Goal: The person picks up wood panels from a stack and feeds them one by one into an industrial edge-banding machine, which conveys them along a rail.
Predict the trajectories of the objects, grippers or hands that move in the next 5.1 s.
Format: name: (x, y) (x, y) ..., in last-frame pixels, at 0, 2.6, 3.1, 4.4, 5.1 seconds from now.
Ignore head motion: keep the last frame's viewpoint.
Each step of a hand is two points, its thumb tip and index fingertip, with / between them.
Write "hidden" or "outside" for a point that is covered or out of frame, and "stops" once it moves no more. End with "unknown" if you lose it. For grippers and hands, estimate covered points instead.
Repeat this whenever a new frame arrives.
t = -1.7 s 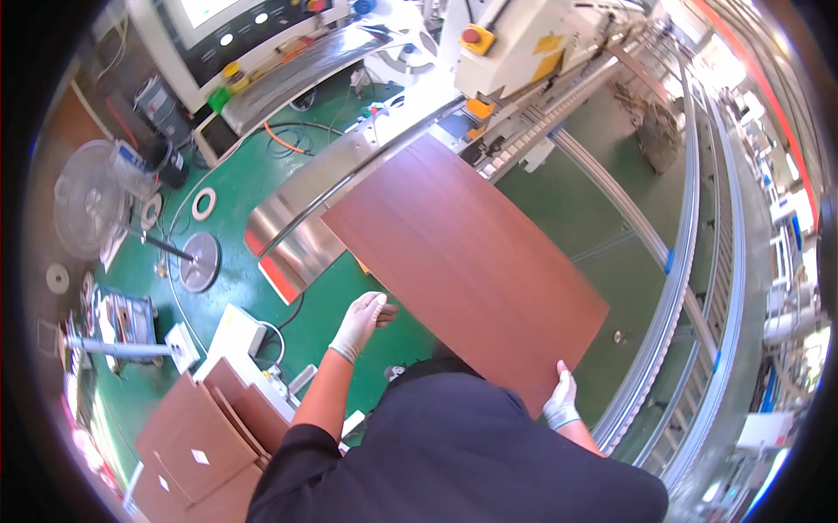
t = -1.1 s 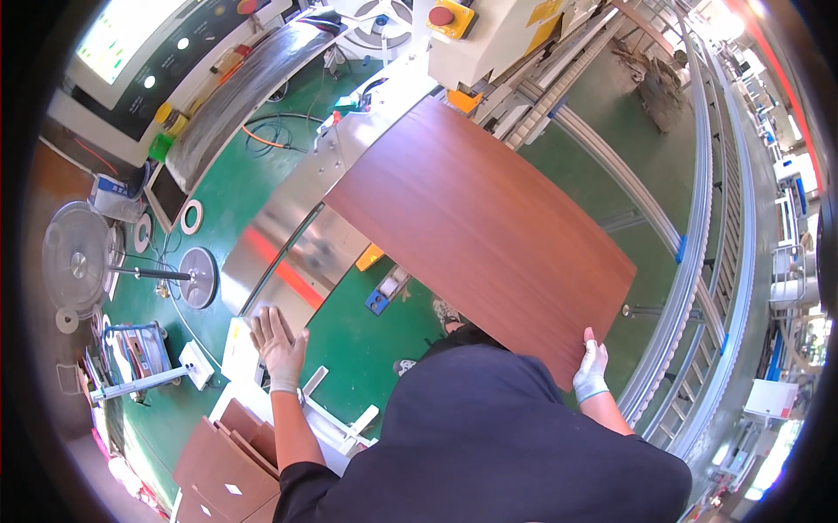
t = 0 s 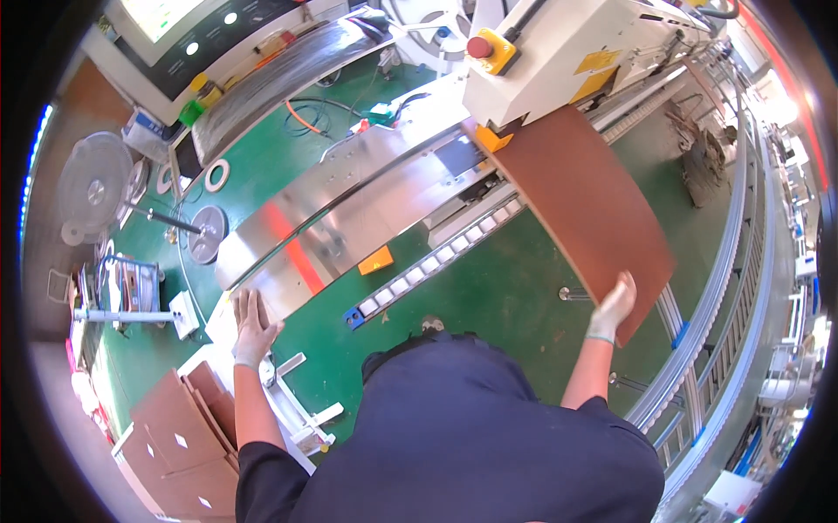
long brown wood panel with label: hidden (202, 483) (207, 495) (236, 510) (222, 474)
left hand: (278, 328)/(250, 295) (267, 501)/(276, 506) (263, 493)/(268, 499) (283, 503)/(281, 486) (284, 467)/(286, 452)

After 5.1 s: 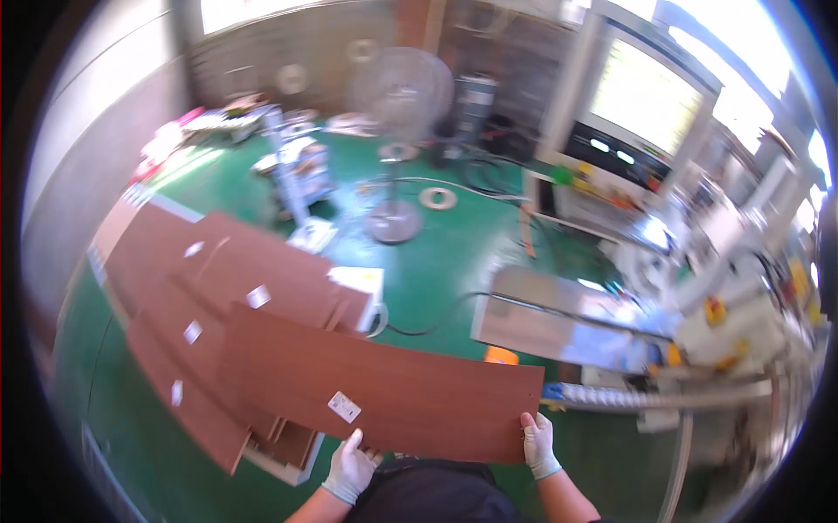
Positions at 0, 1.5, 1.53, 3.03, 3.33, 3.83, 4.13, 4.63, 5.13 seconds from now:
long brown wood panel with label: (386, 390) (611, 432) (611, 433) (735, 388) (735, 388) hidden hidden hidden hidden
long brown wood panel with label: (190, 329) (190, 329) (190, 329) (190, 329) (190, 329) (214, 348) (220, 349) (223, 355) (232, 365)
left hand: (359, 431)/(367, 423) (539, 364)/(544, 332) (539, 364)/(544, 331) (559, 369)/(560, 345) (462, 382)/(456, 367) (258, 434)/(277, 443) (263, 431)/(277, 439) (266, 446)/(275, 454) (303, 461)/(322, 470)
right hand: (524, 415)/(519, 421) outside outside (622, 398)/(632, 387) (556, 382)/(561, 385) (563, 376)/(565, 379) (569, 370)/(570, 372) (498, 380)/(498, 375) (365, 447)/(361, 444)

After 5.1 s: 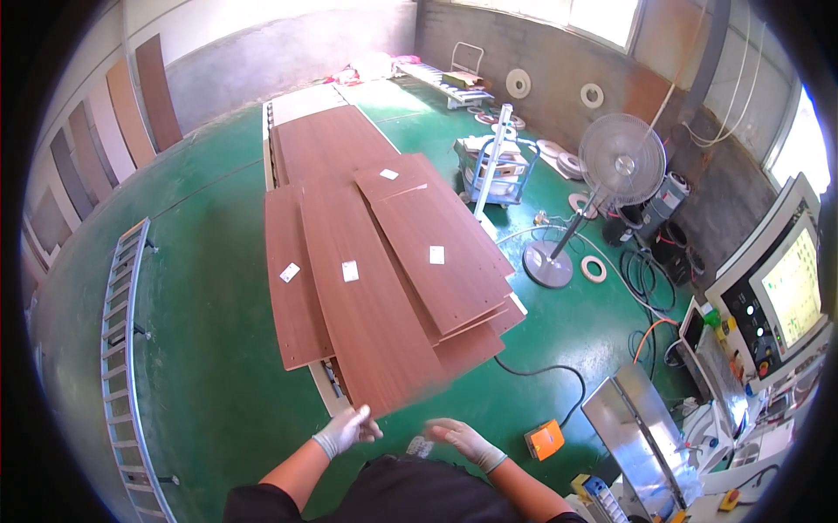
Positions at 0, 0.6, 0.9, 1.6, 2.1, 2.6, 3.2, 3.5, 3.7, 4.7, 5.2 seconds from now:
long brown wood panel with label: (360, 288) (437, 353) (512, 396) (583, 520) outside outside outside outside outside hidden hidden
left hand: (366, 406)/(374, 424) (357, 342)/(385, 344) (417, 392)/(432, 382) (541, 510)/(532, 512) (598, 457)/(609, 456) (580, 430)/(604, 413) (571, 423)/(600, 408) (571, 423)/(601, 407) (572, 425)/(601, 409) (358, 366)/(353, 362) (279, 347)/(281, 350)
right hand: (435, 432)/(429, 427) (539, 447)/(534, 421) (593, 491)/(595, 467) outside outside outside outside unknown

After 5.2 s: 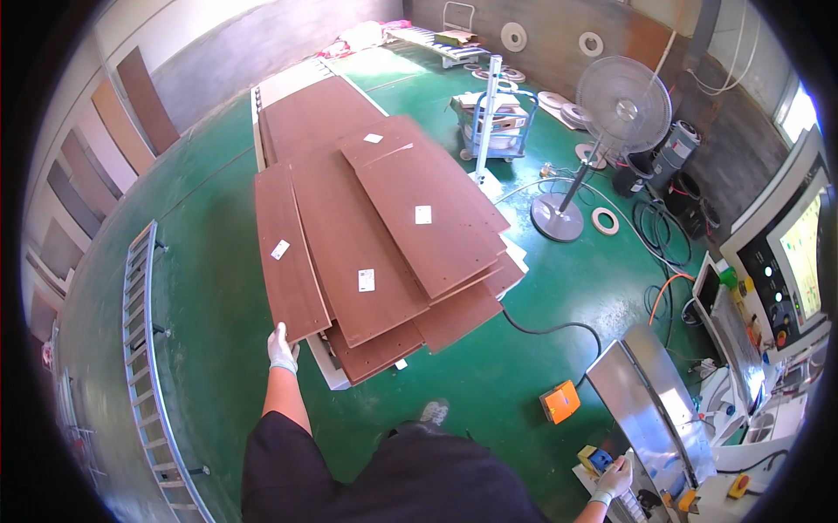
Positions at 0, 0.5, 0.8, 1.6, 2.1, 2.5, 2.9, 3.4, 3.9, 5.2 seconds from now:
narrow brown wood panel with label: (284, 251) (276, 266) (279, 304) (463, 382) (589, 485) outside outside outside outside hidden
left hand: (279, 323)/(282, 326) (279, 356)/(282, 356) (295, 383)/(308, 388) (322, 299)/(342, 291) (581, 401)/(578, 406) (596, 461)/(591, 463) (623, 468)/(607, 464) (646, 501)/(636, 503) (655, 517)/(645, 519) (336, 320)/(344, 329)
right hand: (622, 457)/(619, 462) (596, 426)/(596, 425) (489, 408)/(485, 402) (583, 457)/(583, 441) outside outside outside outside outside (605, 457)/(607, 458)

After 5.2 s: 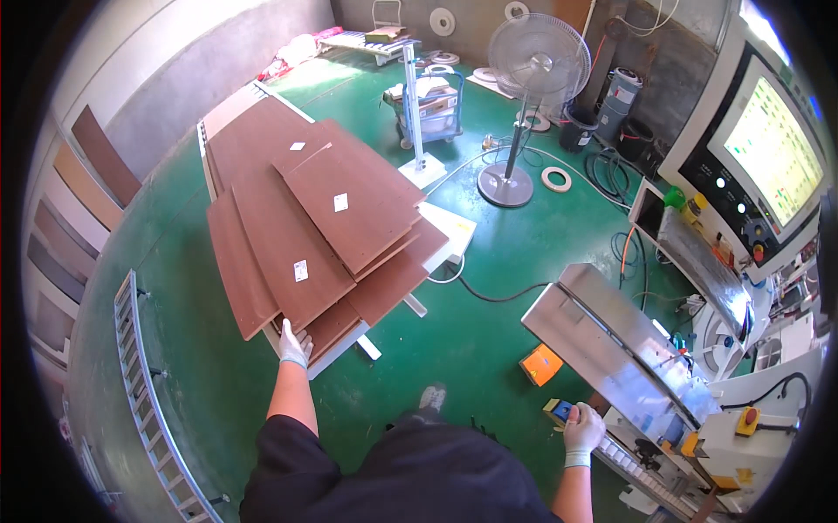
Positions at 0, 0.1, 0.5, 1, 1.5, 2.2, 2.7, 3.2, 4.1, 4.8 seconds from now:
long brown wood panel with label: (281, 242) (280, 248) (283, 275) (316, 286) (416, 330) (565, 416) (574, 472) (639, 473) (659, 521) outside
left hand: (283, 319)/(294, 327) (284, 315)/(295, 322) (293, 364)/(302, 366) (365, 371)/(390, 359) (282, 312)/(295, 306) (526, 338)/(527, 341) (573, 392)/(555, 388) (598, 406)/(585, 415) (656, 451)/(645, 460) (582, 425)/(582, 410)
right hand: (574, 407)/(579, 407) (577, 403)/(579, 404) (508, 378)/(509, 372) (407, 352)/(401, 337) (583, 391)/(575, 371) outside outside unknown

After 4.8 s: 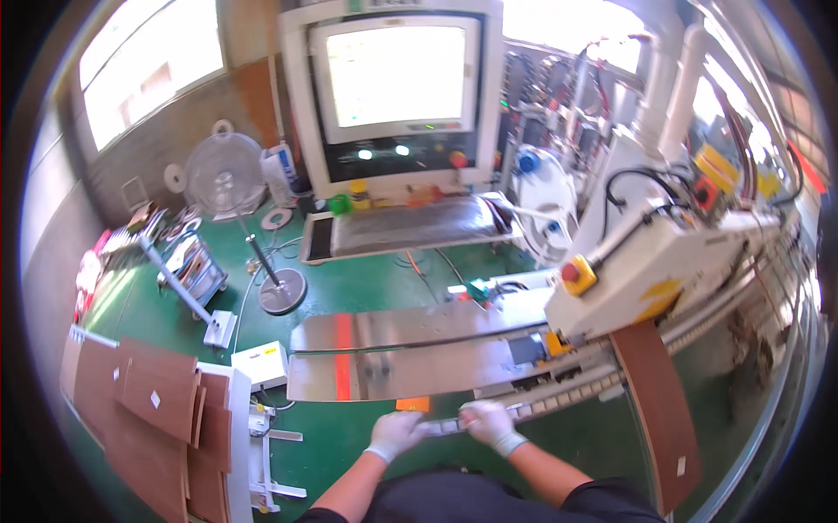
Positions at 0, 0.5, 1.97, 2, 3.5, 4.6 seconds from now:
short brown wood panel with label: (157, 396) (157, 396) (259, 446) (267, 447) (503, 426) (629, 368)
left hand: (428, 428)/(421, 416) (200, 461)/(205, 461) (232, 465)/(246, 457) (222, 462)/(235, 453) (389, 389)/(388, 369) (396, 388)/(391, 369)
right hand: (463, 414)/(465, 413) (418, 426)/(429, 428) (282, 453)/(282, 449) (290, 453)/(290, 450) (538, 495)/(536, 491) (633, 407)/(644, 401)

